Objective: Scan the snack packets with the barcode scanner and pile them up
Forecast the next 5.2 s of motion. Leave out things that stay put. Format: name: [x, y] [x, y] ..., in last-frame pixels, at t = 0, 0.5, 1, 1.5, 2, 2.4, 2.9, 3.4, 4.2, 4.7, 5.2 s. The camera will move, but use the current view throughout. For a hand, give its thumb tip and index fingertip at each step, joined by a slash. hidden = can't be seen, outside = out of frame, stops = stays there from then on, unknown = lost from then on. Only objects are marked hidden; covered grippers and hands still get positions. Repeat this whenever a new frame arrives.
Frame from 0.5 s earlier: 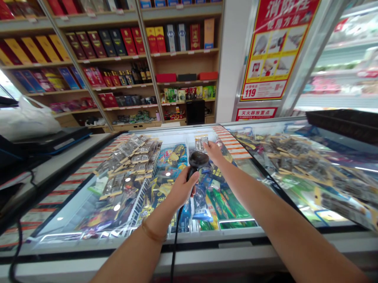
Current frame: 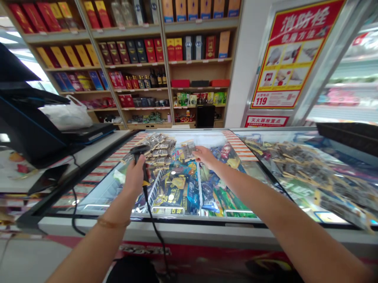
black corded barcode scanner: [140, 156] [97, 167] [160, 154] [205, 153] [208, 157] [208, 158] [214, 158] [215, 159] [114, 159] [149, 157] [214, 158]
clear snack packet with tan edges: [188, 149] [141, 175] hidden hidden hidden hidden hidden hidden hidden hidden hidden
clear snack packet with tan edges: hidden hidden hidden hidden [281, 144] [218, 145] hidden hidden [167, 150] hidden hidden
left hand: [146, 154]/[144, 161] [104, 166]/[104, 173] [165, 153]/[163, 160] [212, 158]/[206, 164] [213, 161]/[208, 168] [213, 161]/[206, 168] [217, 164]/[212, 172] [219, 165]/[213, 172] [119, 157]/[120, 164] [153, 155]/[153, 163] [221, 158]/[215, 165]
right hand: [191, 152]/[192, 150] [141, 172]/[146, 165] [210, 159]/[208, 156] [290, 150]/[312, 151] [278, 144]/[280, 144] [220, 141]/[223, 146] unknown

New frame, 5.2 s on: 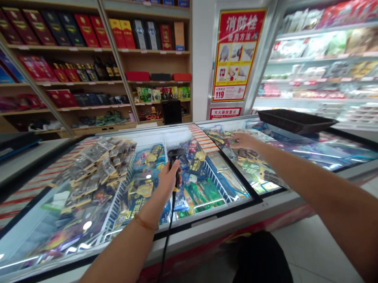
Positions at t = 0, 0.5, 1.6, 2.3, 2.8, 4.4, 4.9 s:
black corded barcode scanner: [174, 159] [174, 160] [174, 159] [178, 159] [152, 155] [166, 157] [172, 157]
clear snack packet with tan edges: hidden [241, 138] [183, 142] [185, 141] [187, 143] hidden hidden
left hand: [180, 158]/[177, 165] [180, 163]/[176, 171] [179, 162]/[177, 170] [182, 164]/[179, 172] [158, 154]/[158, 163] [172, 157]/[169, 165] [175, 160]/[173, 167]

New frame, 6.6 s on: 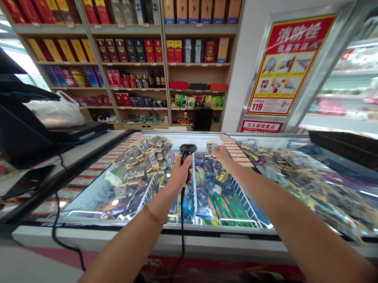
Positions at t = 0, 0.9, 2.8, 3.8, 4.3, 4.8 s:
black corded barcode scanner: [187, 154] [141, 153] [207, 165] [208, 165] [139, 153] [112, 163]
clear snack packet with tan edges: hidden hidden [213, 150] [216, 149] [185, 138] [152, 140]
left hand: [194, 155]/[189, 162] [147, 151]/[145, 160] [211, 169]/[205, 176] [214, 170]/[207, 176] [146, 153]/[145, 162] [118, 160]/[120, 170]
right hand: [208, 148]/[211, 148] [182, 142]/[183, 139] [212, 148]/[210, 149] [215, 146]/[212, 149] [185, 142]/[187, 142] [151, 136]/[154, 133]

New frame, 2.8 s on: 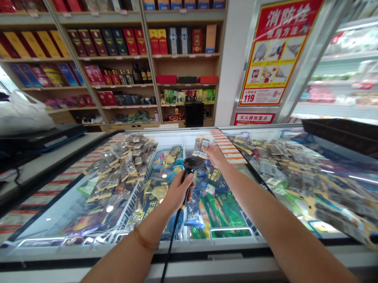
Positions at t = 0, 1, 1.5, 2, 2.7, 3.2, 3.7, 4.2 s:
black corded barcode scanner: [191, 167] [192, 168] [97, 163] [58, 179] [173, 155] [181, 164] [178, 163] [178, 164]
clear snack packet with tan edges: [201, 148] [205, 146] [168, 137] [129, 142] hidden hidden hidden hidden
clear snack packet with tan edges: hidden hidden hidden hidden hidden [298, 174] [241, 159] [194, 148]
left hand: [194, 173]/[191, 181] [197, 174]/[193, 180] [103, 162]/[110, 172] [65, 174]/[75, 186] [179, 155]/[176, 163] [189, 167]/[184, 174] [185, 166]/[182, 173] [185, 167]/[181, 174]
right hand: [199, 146]/[198, 147] [202, 143]/[200, 147] [168, 141]/[170, 141] [127, 137]/[131, 133] [250, 155]/[246, 152] [304, 185]/[301, 170] unknown

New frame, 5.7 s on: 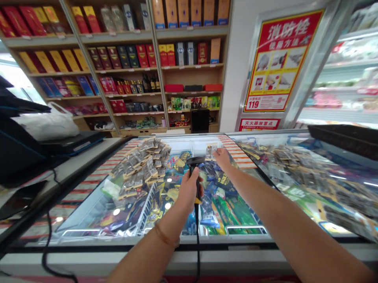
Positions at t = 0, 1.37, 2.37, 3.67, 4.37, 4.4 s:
black corded barcode scanner: [194, 166] [121, 172] [201, 167] [201, 170] [195, 166] [195, 166]
clear snack packet with tan edges: [212, 153] [151, 156] hidden hidden hidden hidden
clear snack packet with tan edges: hidden hidden [331, 194] [268, 162] [202, 155] [201, 156]
left hand: [200, 165]/[197, 176] [127, 168]/[129, 178] [208, 170]/[202, 177] [208, 171]/[203, 178] [203, 168]/[198, 175] [203, 168]/[198, 175]
right hand: [213, 152]/[216, 152] [153, 160]/[154, 158] [318, 203]/[328, 181] [265, 172]/[266, 159] [205, 159]/[204, 156] [204, 159]/[204, 156]

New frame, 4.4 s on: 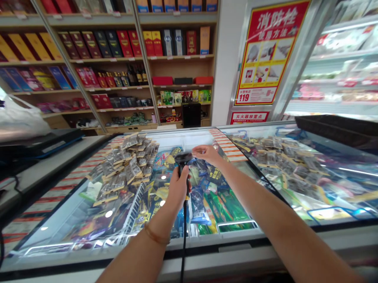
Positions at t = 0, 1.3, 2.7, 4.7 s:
black corded barcode scanner: [182, 163] [185, 162] [165, 158] [198, 165]
clear snack packet with tan edges: [190, 152] [204, 146] [206, 144] hidden
left hand: [190, 164]/[186, 172] [192, 165]/[188, 174] [171, 158]/[171, 169] [206, 167]/[199, 174]
right hand: [194, 154]/[193, 152] [201, 146]/[202, 146] [205, 142]/[205, 142] [251, 148]/[254, 146]

